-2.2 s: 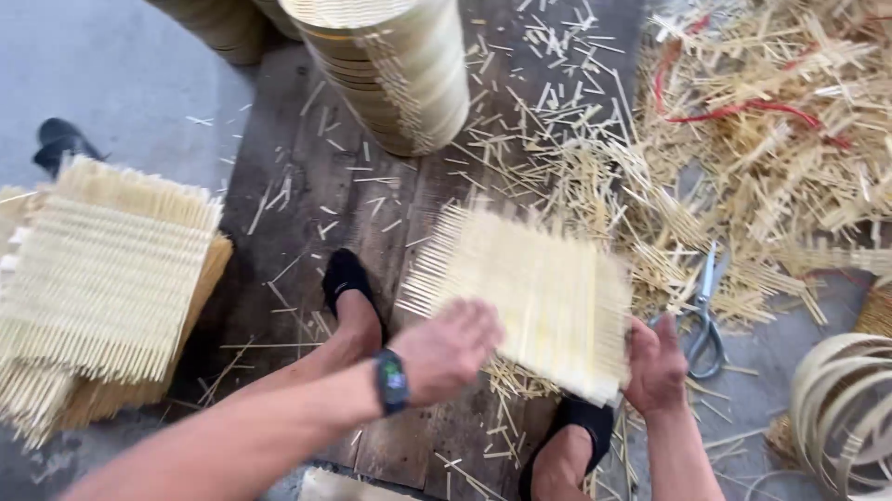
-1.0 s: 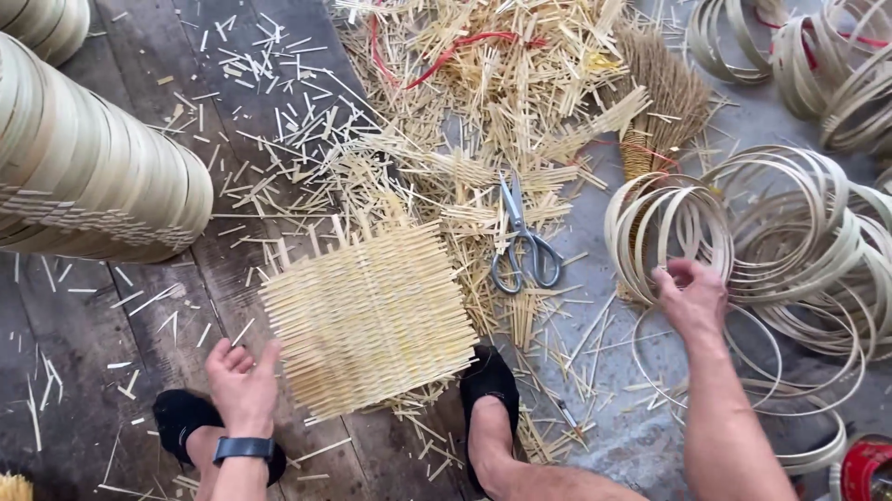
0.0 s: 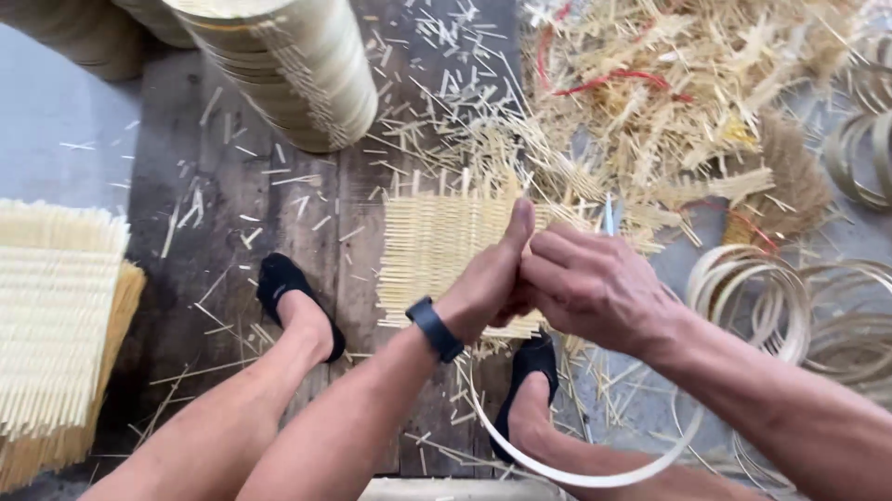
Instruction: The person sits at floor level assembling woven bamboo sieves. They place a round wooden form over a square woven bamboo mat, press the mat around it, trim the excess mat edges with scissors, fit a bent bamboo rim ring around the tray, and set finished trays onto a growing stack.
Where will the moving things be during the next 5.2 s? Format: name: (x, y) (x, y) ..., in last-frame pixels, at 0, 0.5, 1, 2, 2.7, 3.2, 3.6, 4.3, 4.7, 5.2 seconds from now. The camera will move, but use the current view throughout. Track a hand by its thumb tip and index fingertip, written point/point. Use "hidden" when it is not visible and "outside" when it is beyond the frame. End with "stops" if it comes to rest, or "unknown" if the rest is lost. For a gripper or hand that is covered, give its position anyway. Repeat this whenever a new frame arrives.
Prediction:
woven bamboo mat (formed into a tray): (453, 257) (453, 257) (453, 257) (453, 257) (453, 257) (453, 257) (478, 236) (487, 239) stops
bamboo rim ring: (585, 383) (501, 239) (490, 284) (466, 259) (469, 270) (466, 272) (477, 257) stops
left hand: (508, 200)/(522, 283) (392, 202)/(415, 217) (417, 211)/(412, 237) (406, 254)/(401, 253) (409, 265)/(403, 263) (409, 266)/(404, 265) (472, 208)/(470, 204) (474, 212)/(476, 204) stops
right hand: (528, 288)/(536, 280) (607, 188)/(564, 209) (554, 227)/(556, 270) (525, 257)/(530, 254) (524, 267)/(532, 262) (525, 269)/(532, 264) (441, 319)/(447, 260) (457, 306)/(448, 267) (455, 298)/(446, 261) (444, 309)/(443, 265)

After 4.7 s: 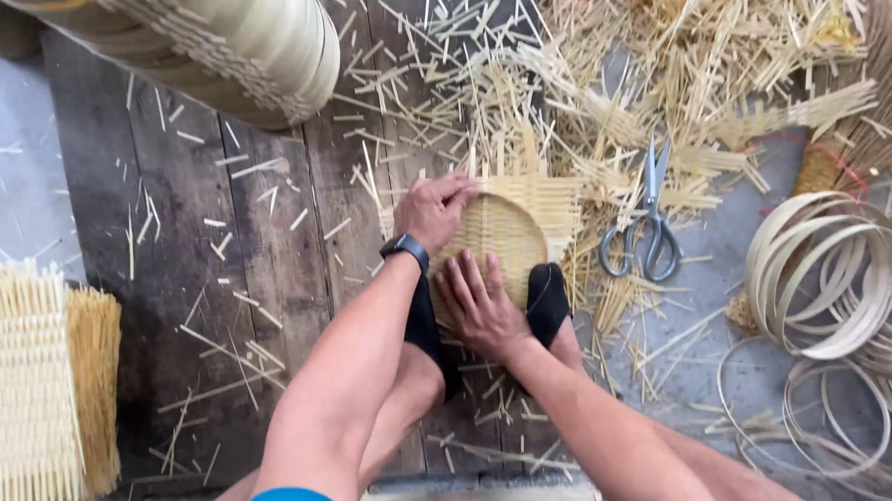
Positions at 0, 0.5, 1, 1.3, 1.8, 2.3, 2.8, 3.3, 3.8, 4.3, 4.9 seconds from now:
woven bamboo mat (formed into a tray): (488, 246) (486, 251) (482, 270) (483, 279) (469, 258) (481, 258) (483, 265) (486, 268) (495, 270) (492, 268) (488, 272)
bamboo rim ring: (485, 256) (483, 263) (482, 271) (483, 281) (469, 262) (480, 260) (482, 267) (488, 268) (494, 270) (491, 268) (487, 272)
round wooden form: hidden hidden hidden hidden (466, 236) (480, 252) (478, 259) (486, 262) (491, 265) stops
blue-grey scissors: (647, 220) (647, 220) (647, 220) (647, 220) (647, 220) (629, 238) (615, 330) (595, 264) (587, 252) (572, 247) (581, 247)
left hand: (471, 197)/(474, 189) (475, 202)/(476, 192) (473, 198)/(471, 206) (470, 206)/(464, 195) (478, 290)/(495, 274) (495, 301)/(512, 241) (518, 279)/(493, 226) (518, 284)/(494, 230) (509, 297)/(517, 240) (492, 303)/(523, 253) (511, 313)/(512, 285)
right hand: (455, 315)/(441, 275) (443, 327)/(438, 279) (496, 209)/(492, 211) (527, 183)/(514, 187) (646, 274)/(650, 269) (611, 277)/(621, 274) (600, 341)/(628, 319) (608, 287)/(627, 277) (588, 263)/(614, 252) (587, 261)/(607, 251) (600, 258)/(617, 250)

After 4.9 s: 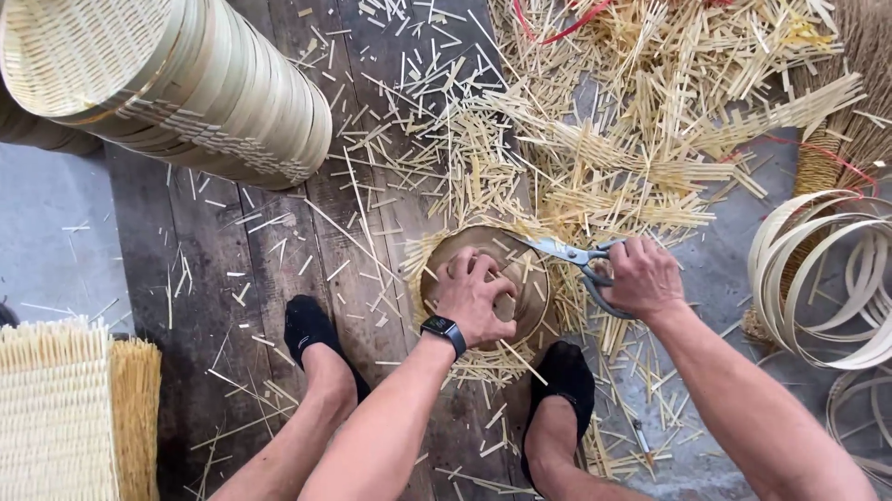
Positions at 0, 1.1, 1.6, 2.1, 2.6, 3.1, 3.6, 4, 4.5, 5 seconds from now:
blue-grey scissors: (580, 257) (565, 259) (571, 260) (572, 261) (558, 259) (565, 261) (570, 266) (590, 270) (664, 329) (658, 219)
pile of bamboo offcuts: (655, 77) (655, 77) (655, 77) (655, 77) (655, 77) (655, 77) (655, 77) (655, 77) (655, 77) (698, 46)
left hand: (509, 327)/(509, 300) (491, 309)/(470, 253) (471, 313)/(494, 264) (515, 308)/(450, 247) (511, 312)/(455, 247) (500, 314)/(478, 247) (482, 322)/(499, 262) (476, 325)/(509, 278) (482, 322)/(510, 276) (460, 235)/(447, 221)
right hand: (604, 267)/(622, 259) (592, 271)/(608, 259) (600, 269)/(612, 267) (596, 272)/(613, 264) (578, 278)/(603, 264) (594, 266)/(608, 262) (600, 275)/(613, 272) (613, 284)/(616, 277) (666, 349)/(681, 334) (641, 245)/(678, 245)

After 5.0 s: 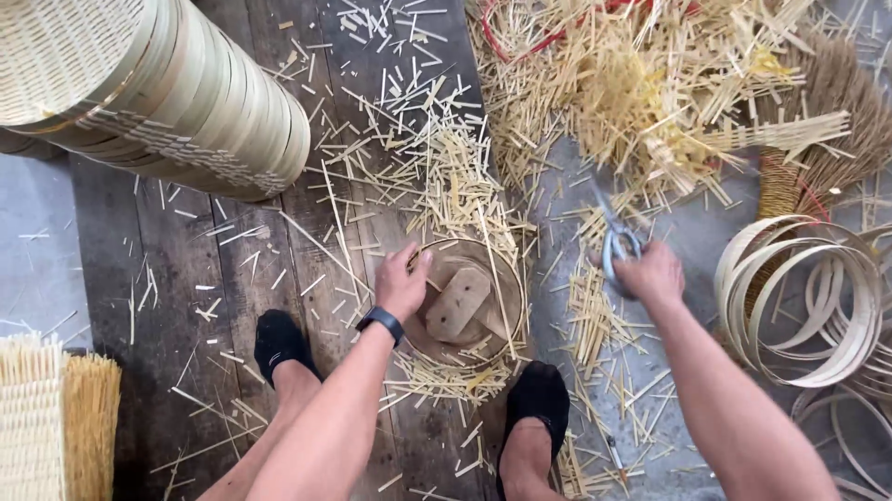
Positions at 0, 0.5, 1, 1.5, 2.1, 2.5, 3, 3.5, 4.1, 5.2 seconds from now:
woven bamboo mat (formed into a tray): (460, 303) (479, 312) (479, 325) (471, 301) (467, 284) (481, 304) (433, 280) (436, 267) (25, 26) (21, 51)
bamboo rim ring: (460, 303) (479, 312) (479, 325) (471, 301) (467, 284) (481, 304) (433, 280) (436, 267) (25, 26) (21, 51)
round wooden form: (460, 303) (478, 314) (478, 326) (471, 301) (482, 295) (492, 327) (583, 310) (564, 324) (563, 331) (436, 325)
blue-grey scissors: (616, 234) (594, 250) stops
pile of bamboo offcuts: (641, 77) (604, 65) stops
left hand: (429, 252)/(416, 238) (478, 243)/(469, 245) (425, 312)/(418, 308) (418, 323)/(430, 318) (430, 342)/(430, 329) (465, 316)/(464, 291) (377, 324)/(384, 312) (387, 343)/(404, 321) outside/(26, 109) (375, 333)/(368, 317)
right hand: (602, 258)/(636, 258) (522, 280)/(527, 280) (526, 341)/(521, 336) (522, 338)/(512, 337) (528, 309)/(535, 295) (498, 332)/(491, 320) (620, 321)/(582, 304) (598, 329)/(575, 313) (595, 339)/(578, 317) (490, 314)/(469, 315)

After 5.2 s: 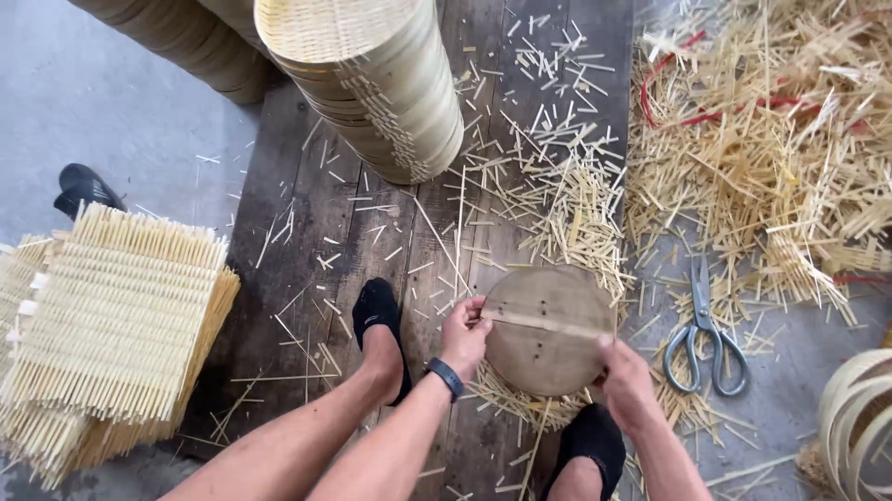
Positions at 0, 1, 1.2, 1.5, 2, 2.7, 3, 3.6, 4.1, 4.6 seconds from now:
round wooden form: (548, 330) (556, 295) (556, 295) (556, 295) (556, 295) (535, 281) (328, 240) (189, 394) (114, 387) (149, 398)
bunch of bamboo rings: (859, 429) outside outside outside outside hidden hidden hidden hidden hidden
straw hand broom: outside outside outside outside outside outside outside (724, 320) (398, 421) (770, 216)
right hand: (613, 335)/(585, 331) (869, 419)/outside (867, 438)/outside outside (863, 437)/outside outside outside outside (466, 437)/(453, 392) (817, 320)/(855, 251)

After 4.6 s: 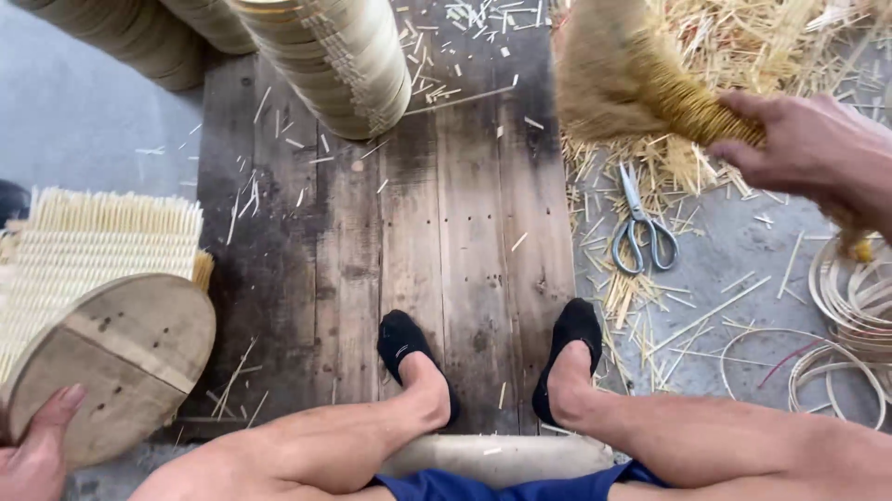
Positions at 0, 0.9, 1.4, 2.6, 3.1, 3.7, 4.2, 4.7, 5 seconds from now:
round wooden form: (111, 369) (499, 236) (519, 225) (527, 215) (527, 215) hidden hidden hidden hidden
straw hand broom: (662, 90) (723, 138) (813, 24) hidden hidden (797, 116) stops
woven bamboo mat: (100, 262) (100, 262) (100, 262) (100, 262) (14, 272) (529, 221) (532, 218) (523, 218) (512, 225)
thin bamboo rim ring: (794, 387) (794, 387) (794, 387) (794, 387) (794, 387) (794, 387) (794, 387) (794, 387) (814, 373)
pile of bamboo offcuts: (711, 63) (693, 28) (597, 31) stops
left hand: (72, 374)/(69, 364) (473, 224)/(460, 230) (480, 231)/(474, 233) (177, 287)/(98, 272) (89, 226)/(78, 228) (502, 265)/(509, 235) (473, 226)/(465, 222) (464, 237)/(458, 232) (436, 233)/(400, 225)
right hand: (706, 160)/(724, 106) (724, 275)/(733, 227) (762, 129)/(804, 97) (571, 285)/(574, 280) (578, 263)/(575, 261) (583, 233)/(586, 228) (581, 223)/(590, 214) (592, 228)/(605, 219) (729, 346)/(759, 348)

